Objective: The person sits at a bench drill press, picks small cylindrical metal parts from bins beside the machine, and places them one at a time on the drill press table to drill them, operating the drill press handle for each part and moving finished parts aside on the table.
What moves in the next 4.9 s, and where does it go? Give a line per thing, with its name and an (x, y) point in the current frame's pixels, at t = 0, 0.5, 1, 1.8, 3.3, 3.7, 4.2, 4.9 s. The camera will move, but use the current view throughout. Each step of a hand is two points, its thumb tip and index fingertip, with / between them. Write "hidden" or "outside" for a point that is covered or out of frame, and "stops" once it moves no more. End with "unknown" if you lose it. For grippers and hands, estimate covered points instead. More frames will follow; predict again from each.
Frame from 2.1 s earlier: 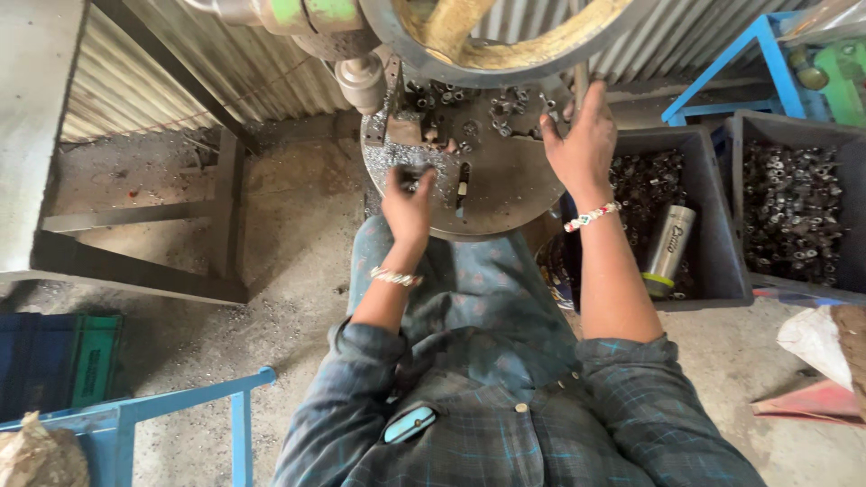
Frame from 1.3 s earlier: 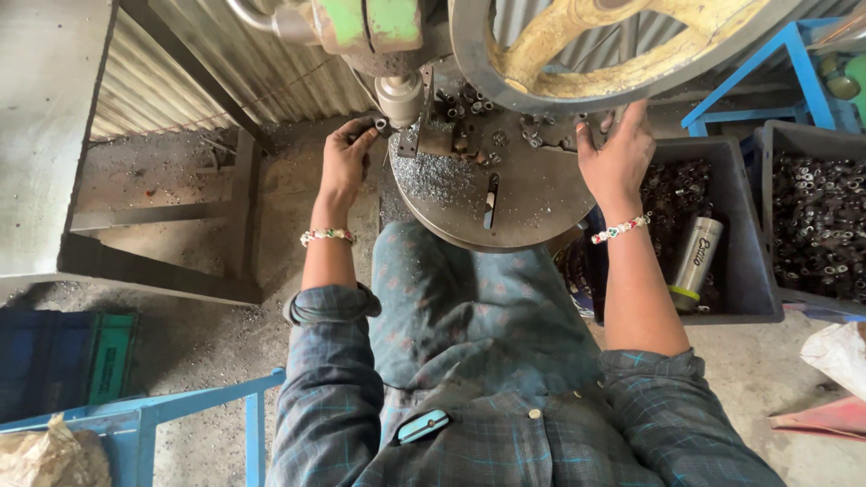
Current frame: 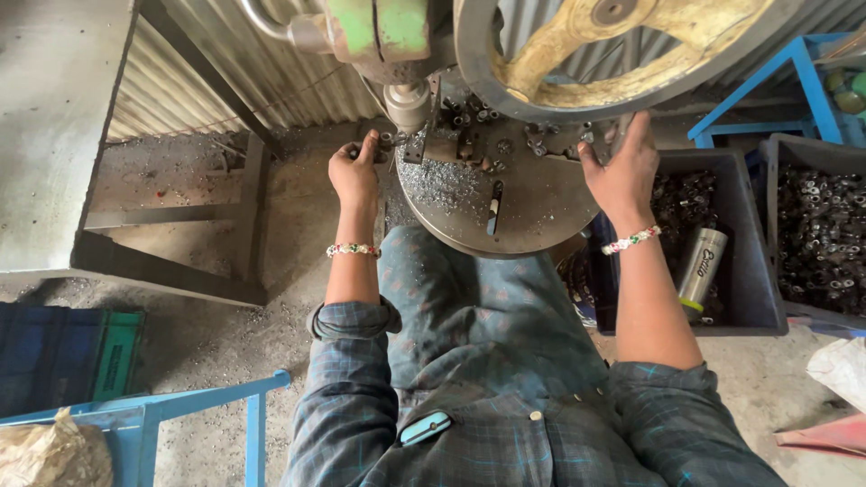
yellow drill press feed wheel with handles: (616, 16) (619, 20) (636, 66) (593, 35) (591, 21) (603, 5) (620, 16) (620, 22)
small cylindrical metal part: (382, 141) (387, 138) (390, 147) (318, 176) hidden hidden hidden hidden
small cylindrical metal part: hidden hidden hidden hidden (386, 171) (386, 139) (392, 134) (391, 133)
left hand: (372, 132)/(376, 149) (378, 124)/(378, 140) (390, 131)/(388, 145) (298, 156)/(306, 158) (396, 177)/(386, 162) (385, 143)/(383, 131) (387, 129)/(393, 122) (386, 128)/(388, 120)
right hand: (581, 145)/(628, 115) (582, 144)/(633, 108) (566, 118)/(597, 91) (596, 144)/(623, 127) (587, 123)/(630, 87) (587, 126)/(625, 91) (581, 122)/(608, 105) (560, 46)/outside

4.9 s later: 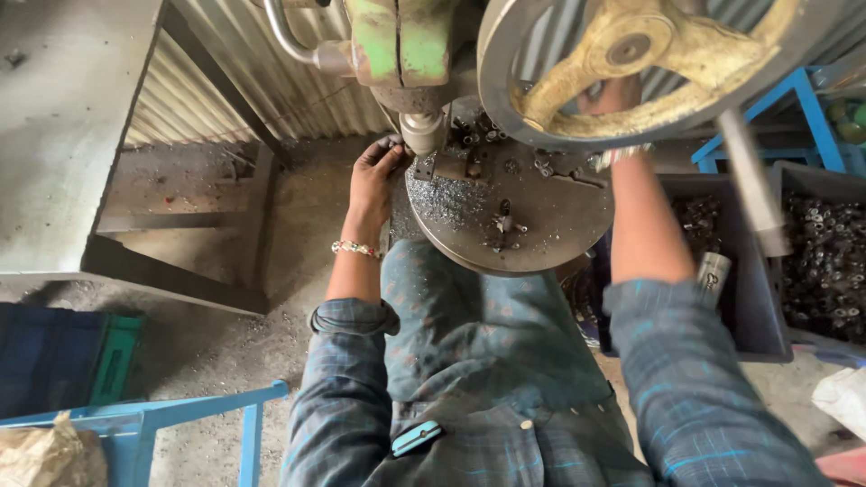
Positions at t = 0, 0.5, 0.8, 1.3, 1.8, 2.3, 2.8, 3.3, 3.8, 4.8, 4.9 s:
yellow drill press feed wheel with handles: (628, 50) (615, 34) (619, 43) (639, 59) (658, 94) (608, 50) (553, 71) (555, 56) (621, 32) (649, 42) (650, 45)
small cylindrical metal part: (402, 149) (396, 149) (395, 150) (408, 155) (406, 155) (330, 155) (477, 219) hidden hidden hidden hidden
small cylindrical metal part: hidden hidden hidden hidden hidden hidden hidden hidden (409, 193) (397, 157) (399, 157)
left hand: (397, 144)/(399, 136) (387, 140)/(390, 150) (389, 142)/(390, 152) (400, 143)/(402, 151) (401, 137)/(406, 144) (316, 151)/(320, 161) (480, 228)/(480, 216) (492, 181)/(480, 164) (407, 194)/(408, 178) (400, 152)/(394, 151) (390, 150)/(388, 149)
right hand: (569, 71)/(603, 20) (586, 156)/(630, 134) (588, 157)/(631, 127) (583, 158)/(613, 139) (555, 48)/(601, 11) (597, 170)/(635, 144) (587, 159)/(620, 138) (586, 154)/(619, 133) (591, 153)/(625, 131) (592, 153)/(621, 137) (593, 155)/(620, 139)

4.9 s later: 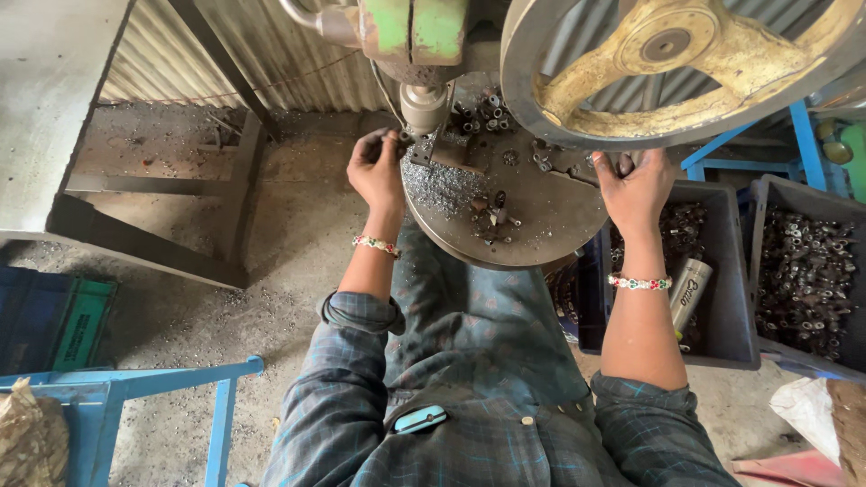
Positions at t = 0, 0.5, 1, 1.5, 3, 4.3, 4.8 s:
yellow drill press feed wheel with handles: (664, 45) (680, 59) (702, 75) (660, 35) (638, 77) (514, 41) (599, 41)
small cylindrical metal part: (396, 138) (402, 133) (395, 130) (390, 137) (333, 136) hidden hidden
left hand: (388, 130)/(386, 129) (396, 124)/(397, 123) (397, 125)/(397, 122) (385, 123)/(384, 137) (319, 129)/(325, 143) (499, 135)/(491, 106) (493, 170)/(511, 171)
right hand: (595, 154)/(623, 140) (588, 150)/(613, 126) (576, 49)/(610, 1) (587, 160)/(647, 121) (591, 164)/(636, 148) (584, 157)/(628, 138) (590, 156)/(633, 141)

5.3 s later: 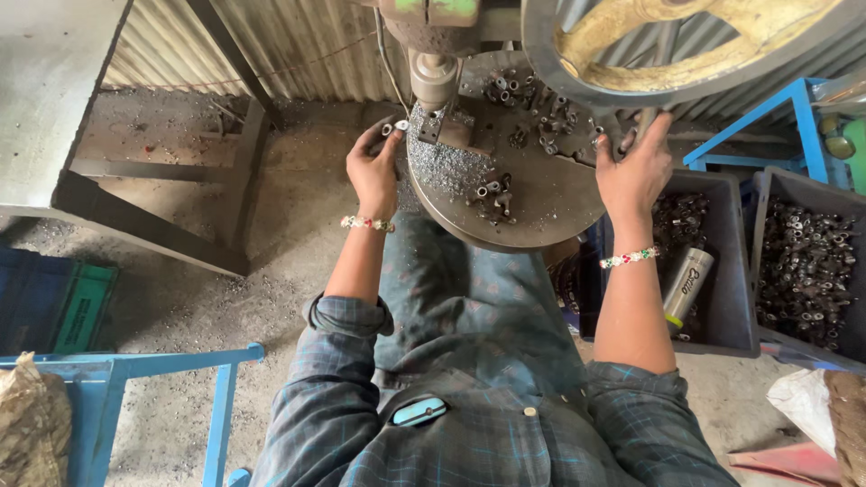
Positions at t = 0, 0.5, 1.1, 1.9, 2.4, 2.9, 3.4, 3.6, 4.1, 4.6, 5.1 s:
yellow drill press feed wheel with handles: (677, 14) (696, 6) (715, 35) outside (706, 6) (730, 79) (634, 51) (593, 54) (595, 39) (659, 7) outside
small cylindrical metal part: (394, 129) (402, 112) (407, 112) (397, 113) (408, 118) (404, 117) (404, 155) (500, 180) hidden hidden hidden
small cylindrical metal part: hidden hidden hidden hidden hidden hidden hidden hidden (437, 200) (404, 151) (390, 115)
left hand: (398, 132)/(389, 119) (412, 118)/(395, 100) (407, 112)/(406, 106) (385, 105)/(384, 120) (409, 100)/(408, 112) (408, 96)/(413, 103) (412, 150)/(403, 151) (511, 183)/(501, 172) (433, 168)/(434, 172) (385, 142)/(386, 136) (374, 91)/(387, 86)
right hand: (601, 138)/(649, 117) (604, 139)/(657, 110) (586, 100)/(637, 69) (594, 148)/(652, 120) (591, 140)/(645, 114) (600, 33)/(656, 0) (593, 133)/(657, 105) (593, 127)/(660, 93) (594, 125)/(643, 99) (595, 126)/(659, 96) (599, 131)/(653, 108)

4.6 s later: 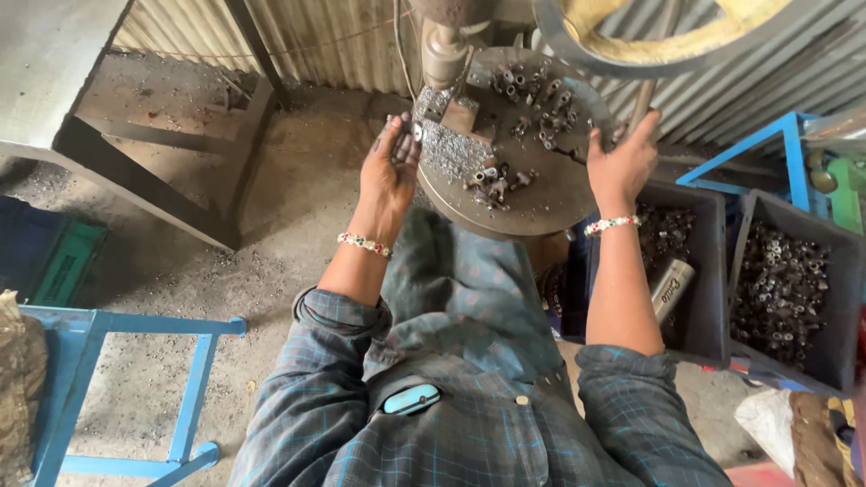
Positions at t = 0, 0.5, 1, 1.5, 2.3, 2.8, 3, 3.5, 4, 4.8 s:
yellow drill press feed wheel with handles: (663, 20) (704, 1) (713, 26) (719, 49) (706, 43) (687, 32) (700, 45) (724, 106) (681, 49) (617, 57)
small cylindrical metal part: (410, 133) (401, 97) (414, 95) (420, 103) (395, 97) (416, 97) (420, 107) (417, 113) (412, 119) (441, 140)
left hand: (393, 122)/(395, 116) (388, 71)/(401, 69) (420, 83)/(411, 87) (418, 88)/(419, 96) (387, 84)/(386, 98) (409, 82)/(402, 96) (419, 88)/(415, 101) (421, 89)/(420, 101) (401, 86)/(401, 100) (443, 148)/(442, 139)
right hand: (594, 129)/(656, 105) (597, 134)/(649, 116) (599, 136)/(642, 119) (597, 123)/(623, 109) (592, 130)/(637, 116) (592, 140)/(631, 128) (594, 136)/(632, 128) (607, 50)/(644, 34) (604, 146)/(630, 146) (600, 129)/(635, 114)

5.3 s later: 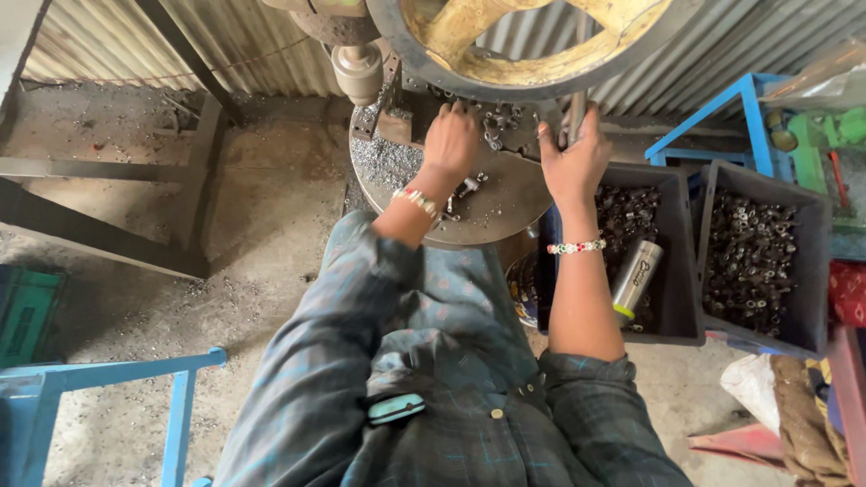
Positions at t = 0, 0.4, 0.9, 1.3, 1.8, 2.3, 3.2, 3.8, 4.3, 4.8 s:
yellow drill press feed wheel with handles: (521, 20) (555, 8) (579, 28) (603, 30) (607, 49) outside (658, 52) outside outside (654, 54)
small cylindrical metal part: hidden hidden (466, 257) (497, 286) (453, 243) (338, 97) (346, 101) (348, 105) (358, 117) (352, 107)
left hand: (473, 116)/(471, 113) (468, 100)/(461, 100) (471, 265)/(476, 240) (494, 290)/(504, 278) (445, 246)/(453, 239) (332, 100)/(331, 94) (347, 102)/(350, 96) (331, 89)/(334, 105) (354, 94)/(356, 107) (356, 92)/(360, 106)
right hand: (540, 125)/(571, 111) (542, 123)/(573, 105) (545, 118)/(577, 104) (556, 126)/(580, 105) (557, 130)/(582, 95) (551, 126)/(587, 94) (547, 17)/outside (539, 142)/(598, 112) (539, 129)/(580, 114) outside

